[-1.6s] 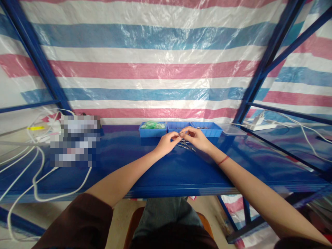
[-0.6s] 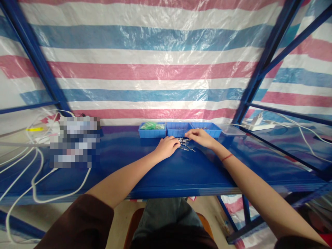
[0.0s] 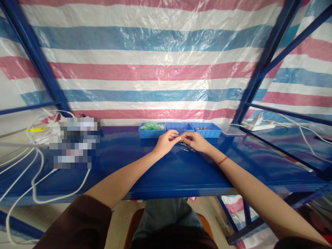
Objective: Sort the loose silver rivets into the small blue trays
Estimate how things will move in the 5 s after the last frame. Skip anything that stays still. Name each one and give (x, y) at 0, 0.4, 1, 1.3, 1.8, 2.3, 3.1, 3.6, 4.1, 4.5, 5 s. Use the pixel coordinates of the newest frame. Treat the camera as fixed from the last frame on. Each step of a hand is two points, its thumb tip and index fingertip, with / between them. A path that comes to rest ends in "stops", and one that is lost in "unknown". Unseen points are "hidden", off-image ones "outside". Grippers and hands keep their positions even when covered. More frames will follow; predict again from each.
silver rivet: (180, 137) (179, 136) (181, 134) (201, 121) hidden hidden hidden hidden hidden hidden hidden
silver rivet: hidden hidden hidden hidden (182, 140) (180, 137) (180, 134) (198, 123) hidden hidden hidden
left hand: (180, 138)/(179, 135) (179, 135)/(179, 135) (179, 138)/(179, 137) (184, 149)/(185, 148) (180, 141)/(181, 143) (180, 137)/(178, 136) (178, 135)/(178, 136) (182, 146)/(184, 142) (179, 141)/(180, 143) (181, 139)/(179, 135) (179, 136)/(179, 135)
right hand: (181, 139)/(179, 141) (179, 139)/(178, 141) (184, 132)/(184, 135) (202, 121)/(203, 124) (184, 140)/(183, 143) (181, 141)/(180, 144) (182, 135)/(181, 135) (198, 123)/(198, 124) (185, 141)/(183, 142) (181, 140)/(181, 143) (181, 138)/(181, 142)

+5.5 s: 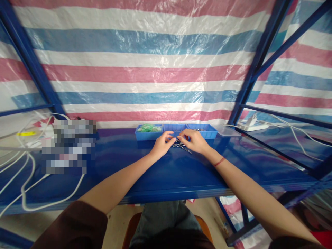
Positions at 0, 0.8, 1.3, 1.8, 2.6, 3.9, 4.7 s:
silver rivet: hidden (179, 140) (177, 137) (177, 136) (180, 130) hidden hidden
silver rivet: hidden hidden hidden hidden hidden (176, 137) (194, 129)
left hand: (175, 139)/(174, 134) (175, 143)/(174, 144) (176, 140)/(175, 138) (174, 136)/(175, 137) (175, 140)/(175, 138) (177, 140)/(178, 140) (175, 144)/(179, 142)
right hand: (180, 136)/(180, 139) (181, 142)/(179, 140) (180, 137)/(179, 138) (178, 138)/(178, 140) (183, 130)/(184, 131) (177, 137)/(177, 137) (197, 125)/(196, 131)

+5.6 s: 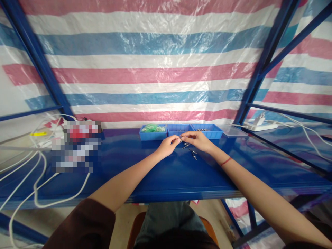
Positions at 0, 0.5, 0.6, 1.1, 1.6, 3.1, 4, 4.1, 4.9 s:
silver rivet: (181, 137) (180, 139) (180, 139) (191, 126) hidden hidden hidden hidden hidden
silver rivet: (195, 157) (195, 157) (195, 157) (195, 157) (196, 156) (183, 138) (200, 125) hidden hidden
left hand: (180, 140)/(182, 141) (181, 141)/(181, 141) (180, 141)/(179, 140) (180, 141)/(180, 136) (181, 146)/(185, 145) (180, 138)/(181, 137) (179, 146)/(177, 144) stops
right hand: (182, 139)/(180, 138) (182, 139)/(181, 139) (183, 139)/(181, 139) (191, 128)/(191, 132) (195, 154)/(195, 152) (183, 140)/(183, 143) (200, 125)/(201, 127) (195, 133)/(195, 135) (188, 143)/(187, 145)

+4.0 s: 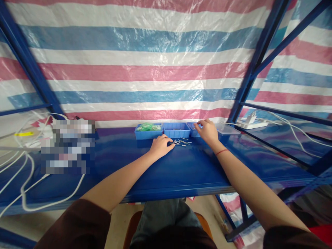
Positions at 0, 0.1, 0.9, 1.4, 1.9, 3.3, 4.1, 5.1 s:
silver rivet: hidden hidden (181, 141) (176, 136) (176, 135) hidden hidden hidden
silver rivet: hidden hidden hidden hidden hidden (184, 140) (177, 138) (185, 125)
left hand: (175, 144)/(173, 143) (174, 144)/(173, 145) (174, 145)/(175, 143) (174, 138)/(176, 139) (175, 137)/(178, 139) (179, 148)/(180, 149) (178, 140)/(178, 139) (176, 139)/(176, 134)
right hand: (196, 124)/(197, 125) (190, 131)/(190, 134) (184, 142)/(183, 144) (177, 136)/(177, 134) (177, 135)/(177, 134) (187, 142)/(186, 144) (177, 137)/(178, 139) (187, 127)/(186, 131)

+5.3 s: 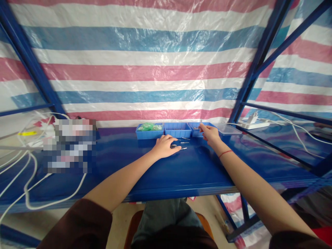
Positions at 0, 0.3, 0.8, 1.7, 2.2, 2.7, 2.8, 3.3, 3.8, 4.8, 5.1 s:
silver rivet: (184, 143) (184, 143) (178, 140) (177, 136) hidden hidden hidden hidden hidden hidden hidden
left hand: (180, 148)/(178, 141) (179, 148)/(180, 146) (178, 142)/(178, 143) (176, 137)/(174, 135) (181, 150)/(181, 147) (178, 144)/(179, 136) (177, 142)/(178, 138) (176, 138)/(178, 139) (175, 136)/(175, 137) (177, 146)/(179, 145) (176, 146)/(174, 145)
right hand: (198, 122)/(194, 130) (186, 141)/(184, 141) (180, 139)/(178, 141) (180, 135)/(180, 138) (194, 131)/(194, 132) (185, 138)/(184, 139) (182, 138)/(181, 139) (178, 135)/(177, 133) (179, 135)/(177, 135) (179, 142)/(177, 141) (182, 141)/(180, 143)

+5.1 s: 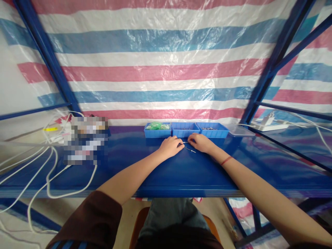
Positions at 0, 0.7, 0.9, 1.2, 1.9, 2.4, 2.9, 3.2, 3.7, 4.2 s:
silver rivet: (186, 142) (184, 139) (184, 136) (186, 136) (185, 134) hidden hidden hidden hidden hidden
silver rivet: (192, 151) (192, 151) (192, 151) (192, 151) (192, 151) (192, 151) (186, 146) (183, 139) (184, 136) (184, 136)
left hand: (184, 146)/(183, 145) (183, 140)/(183, 140) (183, 138)/(184, 139) (184, 137)/(186, 139) (183, 137)/(183, 135) (184, 146)/(184, 144) (183, 145)/(185, 145) (187, 144)/(183, 144) (186, 140)/(186, 141) (187, 141)/(186, 140)
right hand: (190, 141)/(188, 143) (186, 140)/(185, 140) (186, 136)/(184, 136) (186, 134)/(185, 131) (188, 136)/(186, 138) (194, 135)/(197, 140) (188, 146)/(187, 149) (183, 138)/(183, 140) (183, 136)/(184, 137) (184, 136)/(184, 137)

